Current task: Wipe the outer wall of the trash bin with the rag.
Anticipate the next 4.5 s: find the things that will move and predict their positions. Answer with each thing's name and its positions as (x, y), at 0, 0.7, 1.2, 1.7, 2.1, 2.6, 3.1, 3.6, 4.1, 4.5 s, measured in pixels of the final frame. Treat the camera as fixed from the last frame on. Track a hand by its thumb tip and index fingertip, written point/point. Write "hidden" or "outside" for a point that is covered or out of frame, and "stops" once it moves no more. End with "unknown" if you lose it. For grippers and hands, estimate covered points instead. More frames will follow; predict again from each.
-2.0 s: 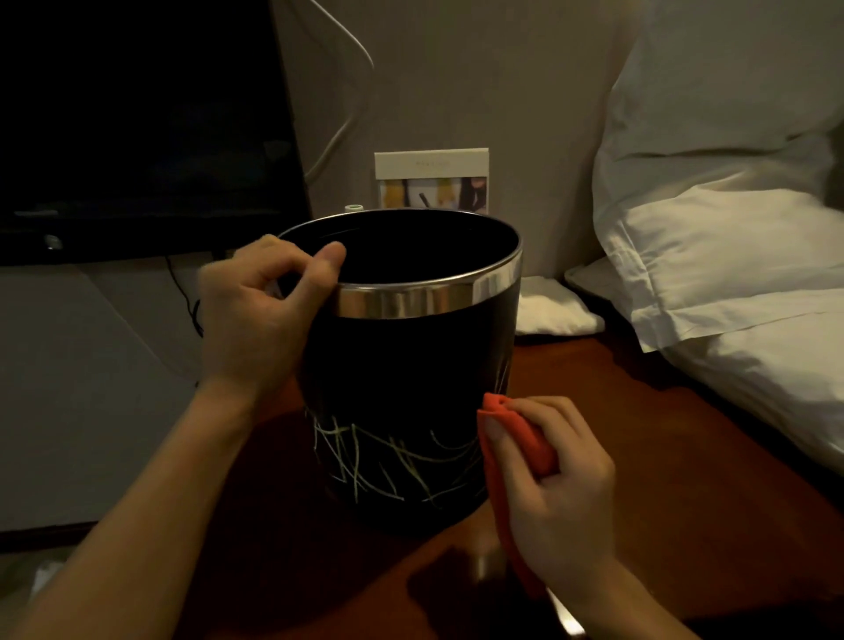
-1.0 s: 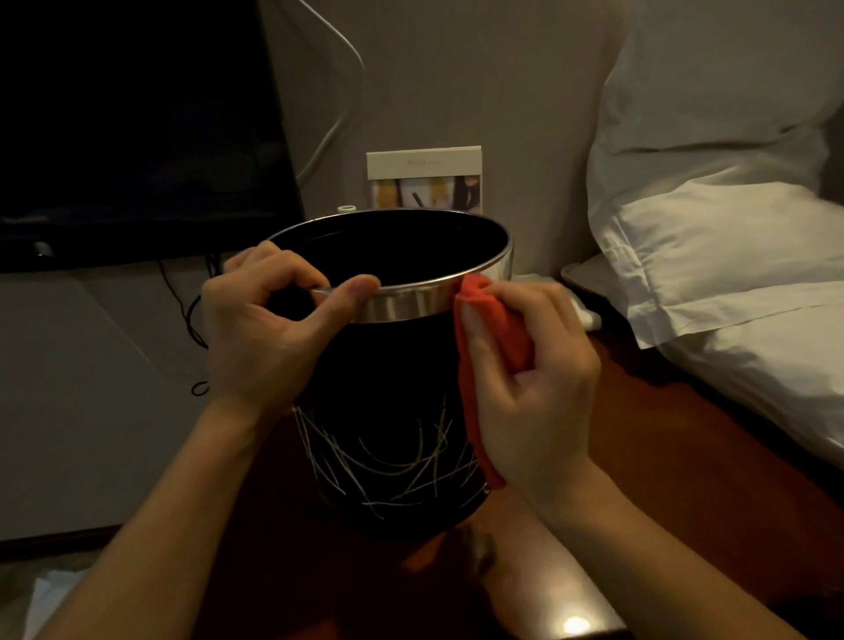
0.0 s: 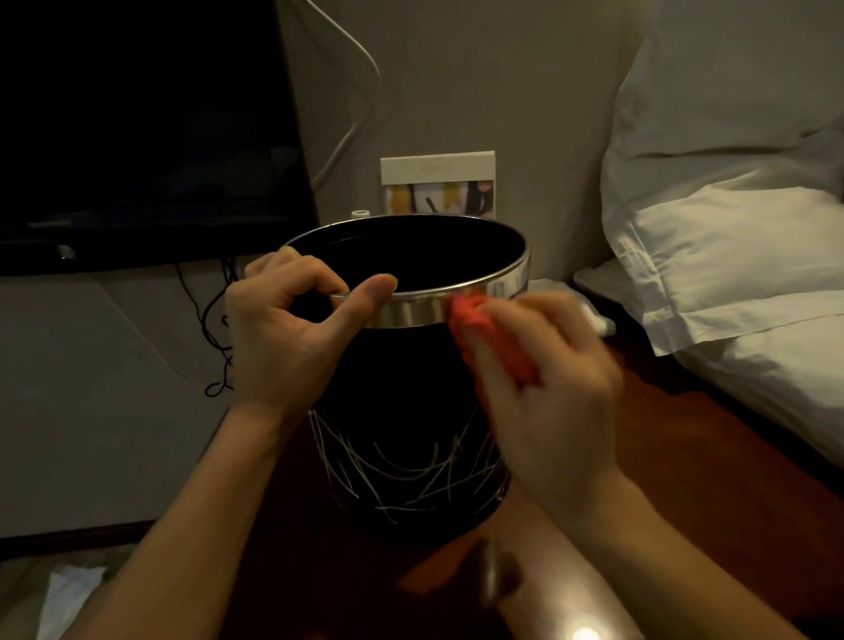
black trash bin with silver rim: (409, 376) (419, 377) (411, 374) (408, 375) (407, 373) (461, 376) (414, 378) (412, 381) (408, 380) (409, 374)
red rag: (488, 343) (530, 340) (492, 369) (480, 404) (472, 428) (526, 456) (522, 447) (571, 385) (531, 375) (435, 428)
left hand: (375, 273)/(347, 313) (393, 267)/(388, 309) (345, 256)/(346, 299) (329, 261)/(322, 308) (320, 257)/(309, 306) (475, 271)/(458, 304) (375, 259)/(373, 311) (377, 268)/(375, 307) (326, 238)/(314, 295) (323, 239)/(316, 297)
right hand: (479, 328)/(484, 311) (513, 313)/(520, 292) (478, 355)/(486, 336) (469, 383)/(474, 364) (458, 417)/(460, 395) (506, 434)/(507, 411) (500, 429)/(501, 403) (556, 354)/(561, 341) (523, 334)/(524, 325) (428, 416)/(436, 393)

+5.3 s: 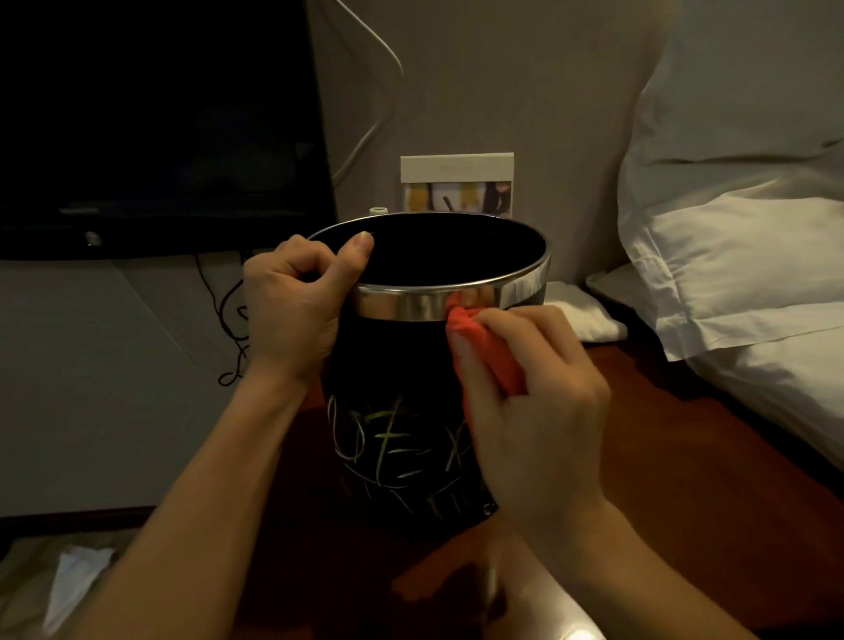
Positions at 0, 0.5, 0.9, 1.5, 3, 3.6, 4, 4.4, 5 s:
black trash bin with silver rim: (422, 372) (399, 373) (418, 359) (403, 348) (428, 373) (429, 372) (427, 369) stops
red rag: (483, 354) (430, 341) (387, 399) (413, 386) (523, 353) (511, 370) (483, 412) (448, 452) (453, 475)
left hand: (358, 238)/(345, 295) (359, 239)/(347, 295) (352, 237)/(344, 293) (350, 239)/(344, 295) (381, 245)/(377, 292) (359, 249)/(362, 294) (335, 256)/(338, 291) (328, 253)/(345, 287) (323, 248)/(331, 283)
right hand: (453, 347)/(460, 332) (415, 337)/(426, 323) (392, 405)/(396, 395) (408, 392)/(414, 378) (505, 336)/(513, 320) (483, 374)/(493, 356) (478, 391)/(485, 370) (448, 440)/(452, 422) (458, 464)/(456, 448)

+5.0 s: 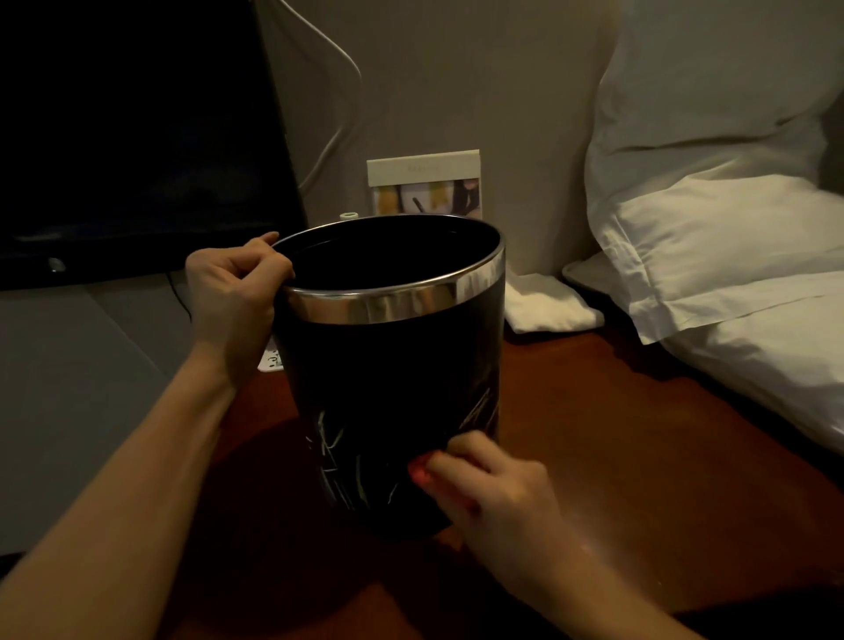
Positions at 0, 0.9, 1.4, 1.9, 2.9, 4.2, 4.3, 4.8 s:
red rag: (429, 475) (484, 502) (524, 512) (566, 537) (570, 536) (541, 524) (541, 531) (551, 488)
left hand: (281, 259)/(291, 294) (355, 260)/(350, 302) (354, 258)/(348, 302) (351, 256)/(344, 301) (350, 254)/(343, 299) (351, 252)/(343, 299) (351, 254)/(344, 300) (358, 248)/(360, 302)
right hand: (433, 464)/(431, 448) (459, 438)/(446, 441) (520, 447)/(525, 414) (542, 491)/(536, 441) (527, 545)/(543, 509) (513, 529)/(511, 461) (513, 539)/(512, 475) (553, 435)/(537, 444)

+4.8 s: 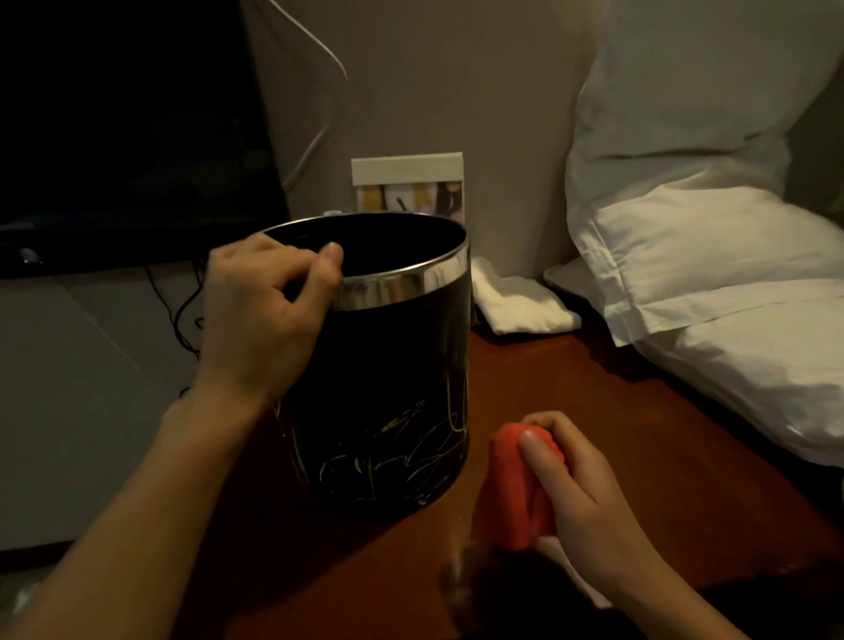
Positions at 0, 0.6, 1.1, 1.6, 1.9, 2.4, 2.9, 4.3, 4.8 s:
red rag: (518, 482) (495, 323) (469, 307) (451, 323) (421, 434) (412, 435) (427, 392) (467, 353) (437, 395)
left hand: (335, 244)/(336, 298) (328, 245)/(321, 308) (326, 247)/(320, 310) (301, 250)/(297, 299) (289, 257)/(279, 308) (374, 250)/(370, 290) (327, 246)/(323, 295) (314, 245)/(309, 301) (314, 246)/(306, 299)
right hand: (521, 430)/(507, 440) (469, 306)/(482, 297) (446, 298)/(461, 276) (431, 314)/(445, 296) (405, 421)/(413, 399) (406, 408)/(412, 390) (411, 382)/(421, 358) (448, 346)/(457, 323) (415, 388)/(427, 371)

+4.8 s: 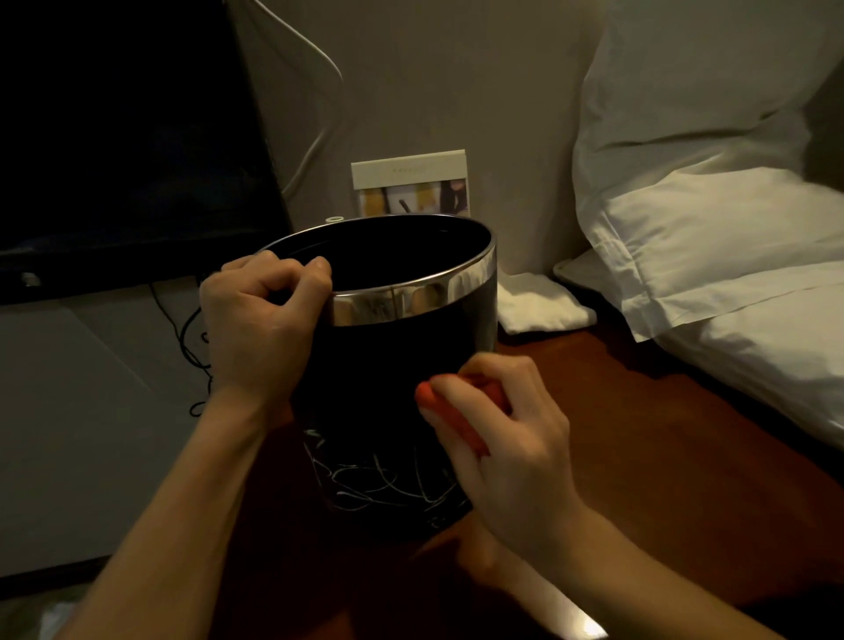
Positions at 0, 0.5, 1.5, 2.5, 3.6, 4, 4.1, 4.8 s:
red rag: (455, 409) (477, 420) (399, 462) (493, 319) (510, 370) (490, 467) (505, 423) (513, 425)
left hand: (316, 257)/(311, 314) (319, 250)/(321, 309) (352, 255)/(355, 310) (366, 269)/(358, 312) (363, 268)/(356, 314) (354, 269)/(349, 314) (355, 268)/(352, 313) (351, 265)/(344, 314)
right hand: (431, 403)/(443, 383) (462, 408)/(470, 384) (392, 448)/(400, 431) (470, 305)/(485, 287) (488, 349)/(495, 336) (470, 441)/(471, 430) (486, 399)/(488, 392) (501, 400)/(502, 396)

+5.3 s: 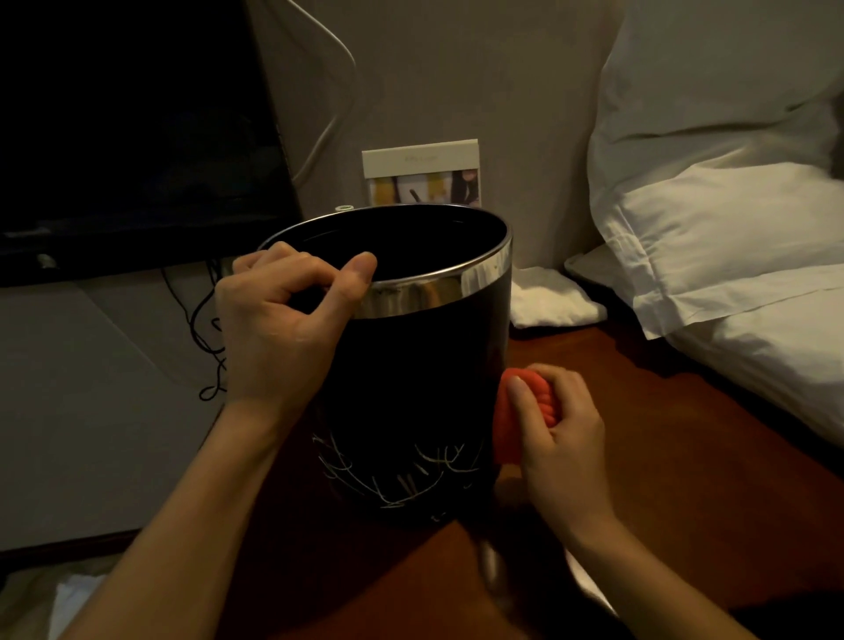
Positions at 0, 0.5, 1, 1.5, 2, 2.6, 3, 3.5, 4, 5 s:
black trash bin with silver rim: (396, 366) (412, 371) (412, 374) (404, 377) (402, 376) (408, 376) (409, 376) (407, 374) (425, 382) (407, 375)
red rag: (524, 412) (542, 424) (531, 349) (483, 384) (485, 423) (520, 401) (498, 472) (521, 447) (541, 294) (512, 411)
left hand: (360, 249)/(353, 300) (379, 248)/(375, 303) (391, 254)/(382, 300) (390, 253)/(380, 304) (381, 254)/(373, 300) (366, 256)/(359, 302) (362, 258)/(355, 302) (342, 256)/(336, 305) (442, 280)/(437, 289) (381, 255)/(373, 301)
right hand: (512, 380)/(513, 376) (531, 387)/(530, 387) (510, 325)/(515, 313) (465, 349)/(478, 332) (464, 407)/(471, 385) (500, 389)/(504, 369) (479, 459)/(479, 434) (497, 438)/(498, 422) (519, 270)/(525, 256) (489, 391)/(496, 376)

